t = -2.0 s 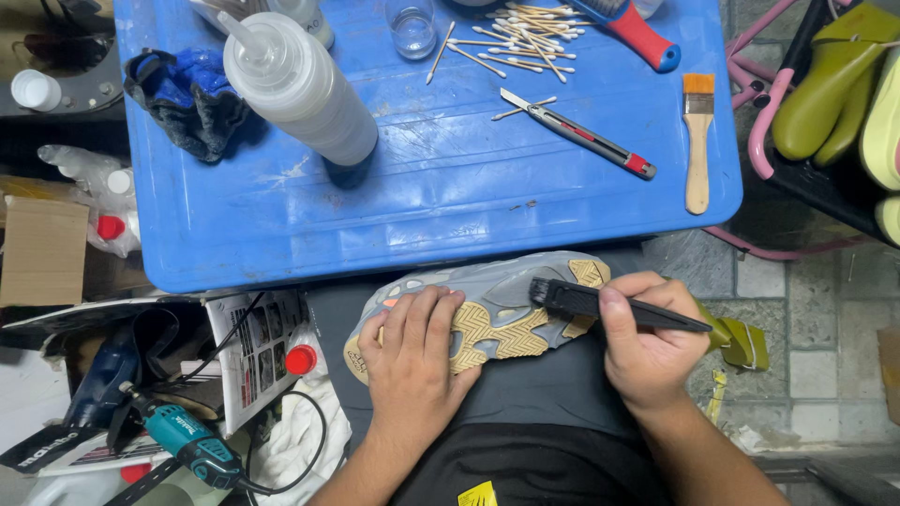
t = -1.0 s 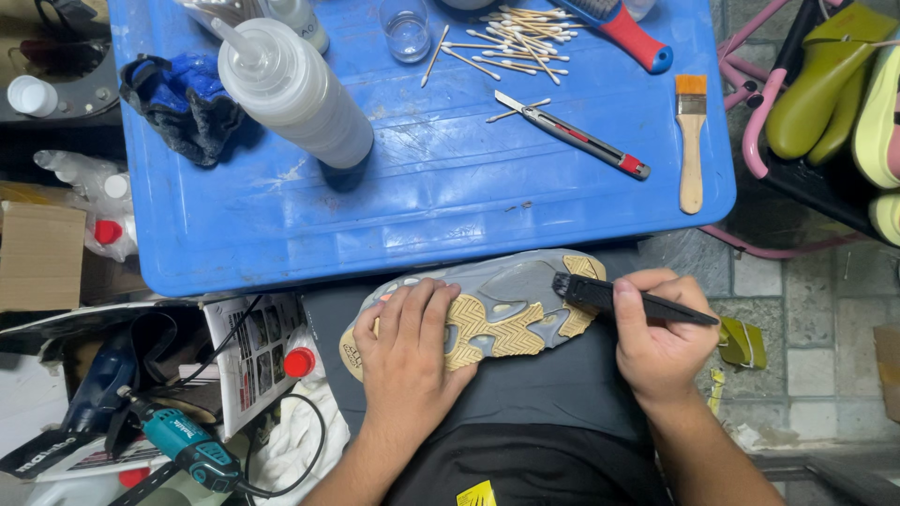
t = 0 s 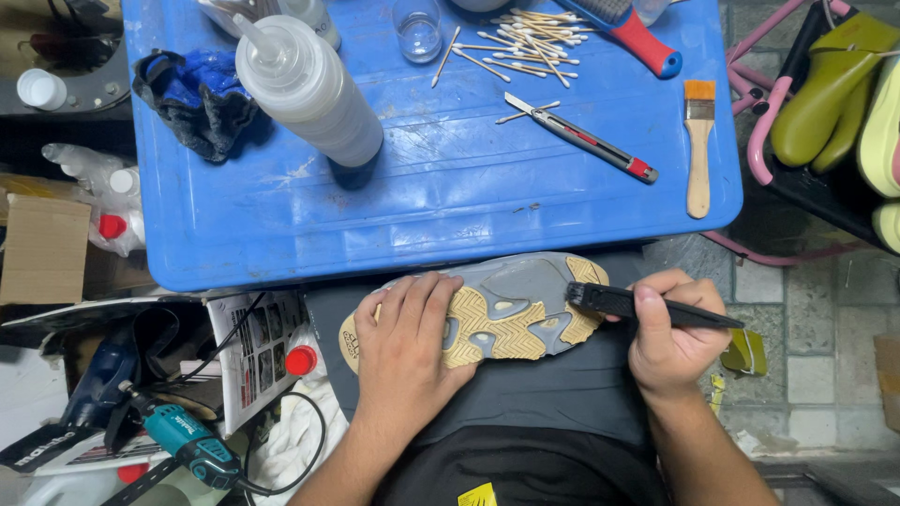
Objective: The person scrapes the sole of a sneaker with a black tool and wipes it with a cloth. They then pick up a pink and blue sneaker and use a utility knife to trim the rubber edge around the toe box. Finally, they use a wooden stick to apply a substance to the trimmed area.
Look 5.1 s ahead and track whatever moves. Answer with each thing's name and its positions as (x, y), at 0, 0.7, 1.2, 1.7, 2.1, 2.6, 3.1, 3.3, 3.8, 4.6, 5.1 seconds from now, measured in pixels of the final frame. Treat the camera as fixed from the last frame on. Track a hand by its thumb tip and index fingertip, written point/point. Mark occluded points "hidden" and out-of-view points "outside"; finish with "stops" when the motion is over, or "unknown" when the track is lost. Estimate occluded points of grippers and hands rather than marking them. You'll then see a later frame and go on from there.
black scraping tool: (650, 306) (598, 297) (533, 271) (608, 250) (633, 273) (581, 327) (568, 333) (556, 340) (564, 333) (635, 309) (618, 311)
left hand: (470, 359)/(452, 279) (469, 364)/(452, 278) (469, 366)/(452, 277) (472, 364)/(452, 281) (488, 377)/(459, 291) stops
right hand: (644, 294)/(660, 310) (628, 313)/(592, 287) (552, 274)/(527, 252) (595, 260)/(622, 243) (635, 272)/(659, 242) (550, 336)/(592, 318) (540, 335)/(571, 321) (533, 351)/(559, 335) (542, 342)/(568, 327) (622, 311)/(633, 304) (609, 320)/(615, 309)

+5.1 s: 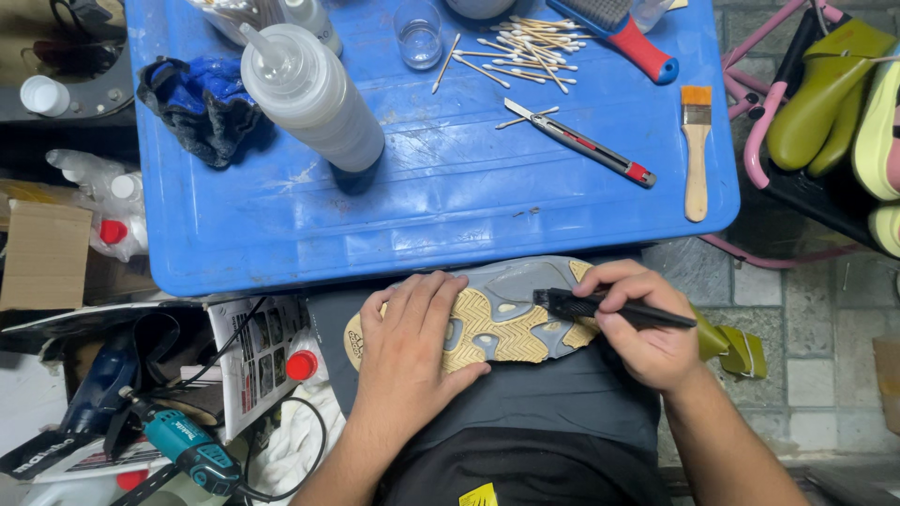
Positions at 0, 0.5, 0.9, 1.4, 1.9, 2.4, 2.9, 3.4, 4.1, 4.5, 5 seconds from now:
gray sneaker with tan sole: (478, 315) (478, 317) (484, 326) (489, 344) (575, 326) (589, 339) stops
black scraping tool: (613, 308) (702, 223) (641, 168) stops
dark gray and blue cloth: (201, 108) (201, 108) (201, 108) (201, 108) (201, 108) (213, 179) (492, 330) (518, 316) (505, 313) (504, 318) (474, 321)
left hand: (486, 372)/(457, 278) (482, 380)/(455, 281) (483, 351)/(454, 296) (477, 386)/(466, 308) (340, 220)/(299, 187) (224, 196)/(197, 177) (517, 342)/(500, 307) (541, 338)/(543, 315) (539, 351)/(551, 327) (536, 362)/(550, 337) (522, 377)/(525, 358)
right hand: (605, 316)/(610, 305) (686, 222)/(705, 222) (640, 201)/(639, 192) (647, 307)/(651, 279) (673, 283)/(624, 247) (690, 260)/(605, 242) (679, 269)/(623, 239) (676, 270)/(622, 239) (669, 271)/(620, 243) stops

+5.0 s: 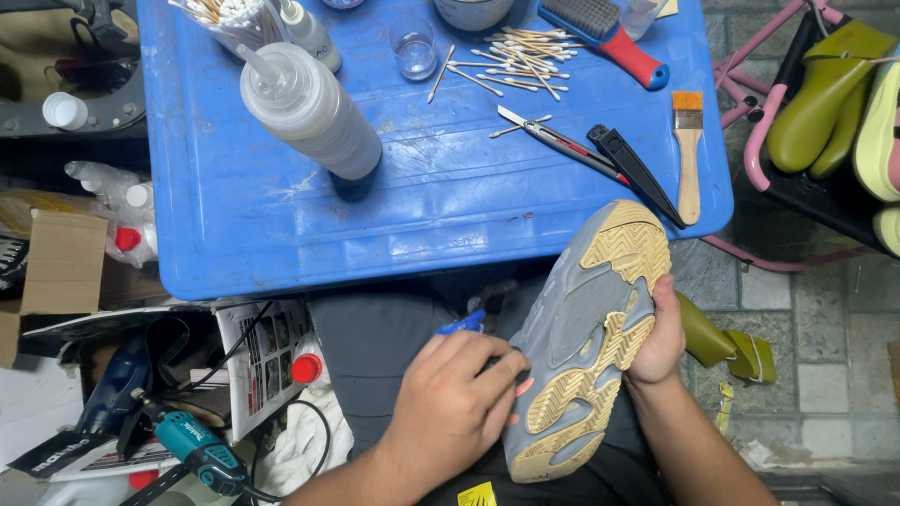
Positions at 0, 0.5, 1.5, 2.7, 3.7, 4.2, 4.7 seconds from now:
gray sneaker with tan sole: (591, 342) (579, 340) (581, 341) (570, 341) (540, 339) stops
dark gray and blue cloth: (471, 326) (491, 342) (467, 335) (404, 377) (208, 173) (211, 180) (204, 189)
left hand: (519, 383)/(522, 364) (516, 359)/(512, 343) (527, 376)/(526, 360) (424, 349)/(415, 329) (196, 181)/(168, 187) (184, 170)/(146, 184) (435, 243)/(458, 221)
right hand: (671, 278)/(621, 251) (656, 277)/(610, 250) (657, 276)/(609, 253) (648, 281)/(607, 251) (601, 279)/(577, 239) (589, 275)/(567, 240) (591, 287)/(586, 228)

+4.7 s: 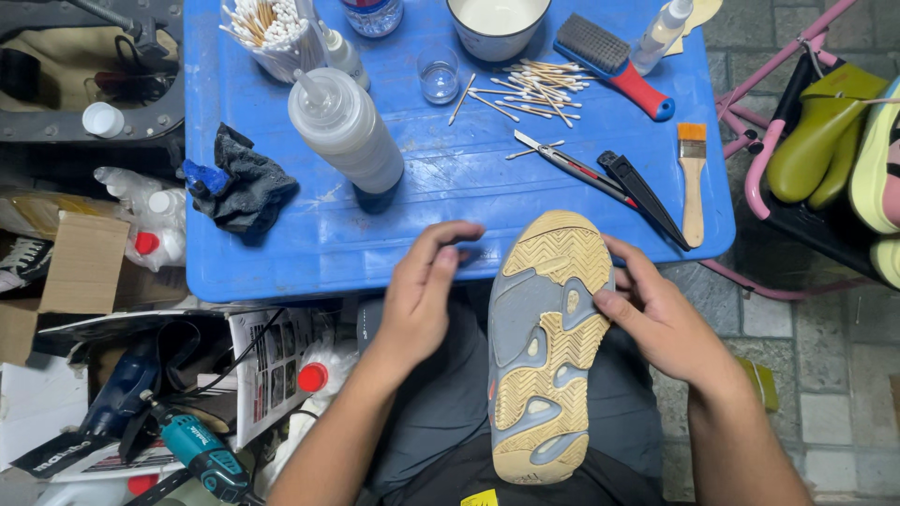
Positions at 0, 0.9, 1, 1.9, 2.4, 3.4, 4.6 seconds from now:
gray sneaker with tan sole: (547, 346) (526, 357) (525, 358) (579, 340) (677, 346) (684, 418) (787, 385)
left hand: (451, 248)/(474, 229) (527, 225)/(551, 222) (538, 226)/(554, 224) (514, 199)/(531, 179) (665, 247)/(665, 222) (571, 335)/(581, 322) (482, 16)/outside
right hand: (599, 297)/(594, 240) (674, 355)/(712, 280) (691, 374)/(737, 295) outside/(764, 369) (729, 473)/(812, 376) (659, 423)/(703, 447) (686, 306)/(732, 298)

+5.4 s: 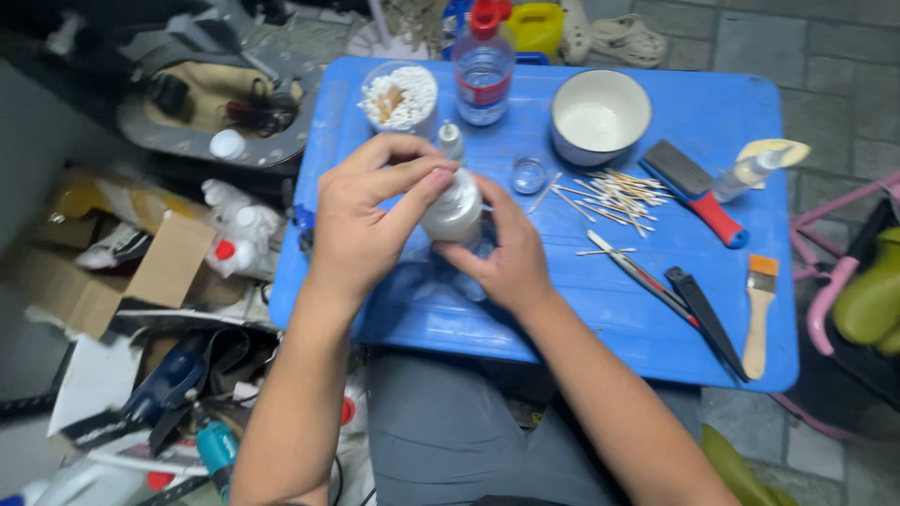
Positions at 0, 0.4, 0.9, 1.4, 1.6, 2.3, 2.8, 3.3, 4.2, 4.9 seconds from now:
black scraping tool: (706, 320) (706, 320) (706, 320) (706, 320) (706, 320) (664, 270) (550, 157) (486, 146) (542, 119) (542, 119)
dark gray and blue cloth: (304, 228) (304, 228) (304, 228) (325, 192) (331, 163) (367, 161) stops
large translucent squeeze bottle: (453, 211) (587, 159) (824, 15) (733, 31) (725, 38) stops
pink and blue sneaker: outside outside outside outside outside outside outside outside outside (789, 314)
left hand: (449, 180)/(452, 160) (406, 231)/(413, 211) (440, 267)/(442, 278) (324, 217)/(290, 181) (330, 194)/(281, 143) (298, 199)/(258, 178) (459, 200)/(443, 175) (498, 172)/(457, 115) (501, 244)/(484, 266) (607, 315)/(598, 253)
right hand: (437, 251)/(470, 177) (530, 231)/(606, 129) (761, 55)/outside (690, 80)/(736, 18) (727, 89)/(765, 51) (663, 278)/(679, 256) (575, 169)/(568, 152) (495, 138)/(490, 129) (868, 299)/outside (864, 434)/outside

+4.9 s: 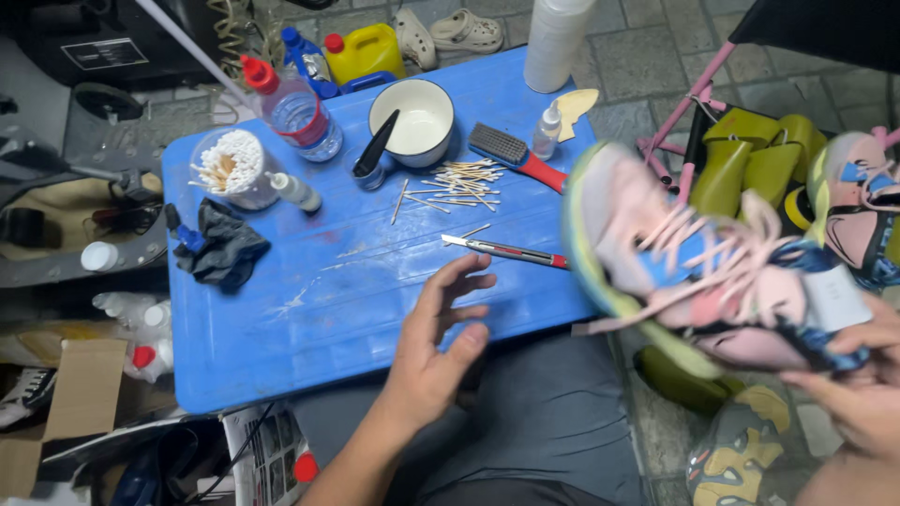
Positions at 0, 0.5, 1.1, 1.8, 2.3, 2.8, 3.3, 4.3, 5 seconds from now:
pink and blue sneaker: (710, 267) (448, 419) (430, 444) (447, 440) (450, 432) (452, 425) (458, 418) stops
gray and red utility knife: (509, 252) (509, 252) (532, 232) (528, 265) (526, 296) (526, 288) (518, 250) (512, 291) (508, 309)
left hand: (483, 325)/(474, 261) (418, 343)/(425, 304) (395, 361)/(384, 330) (405, 337)/(416, 317) (406, 315)/(415, 315) (410, 301)/(420, 322) (420, 297)/(425, 308) stops
right hand: (796, 372)/(837, 349) (607, 439)/(597, 416) (514, 261)/(513, 233) (518, 293)/(510, 266) (518, 325)/(496, 287) (506, 309)/(500, 269) (467, 315)/(431, 301) (453, 322)/(441, 306) (447, 317)/(433, 299)

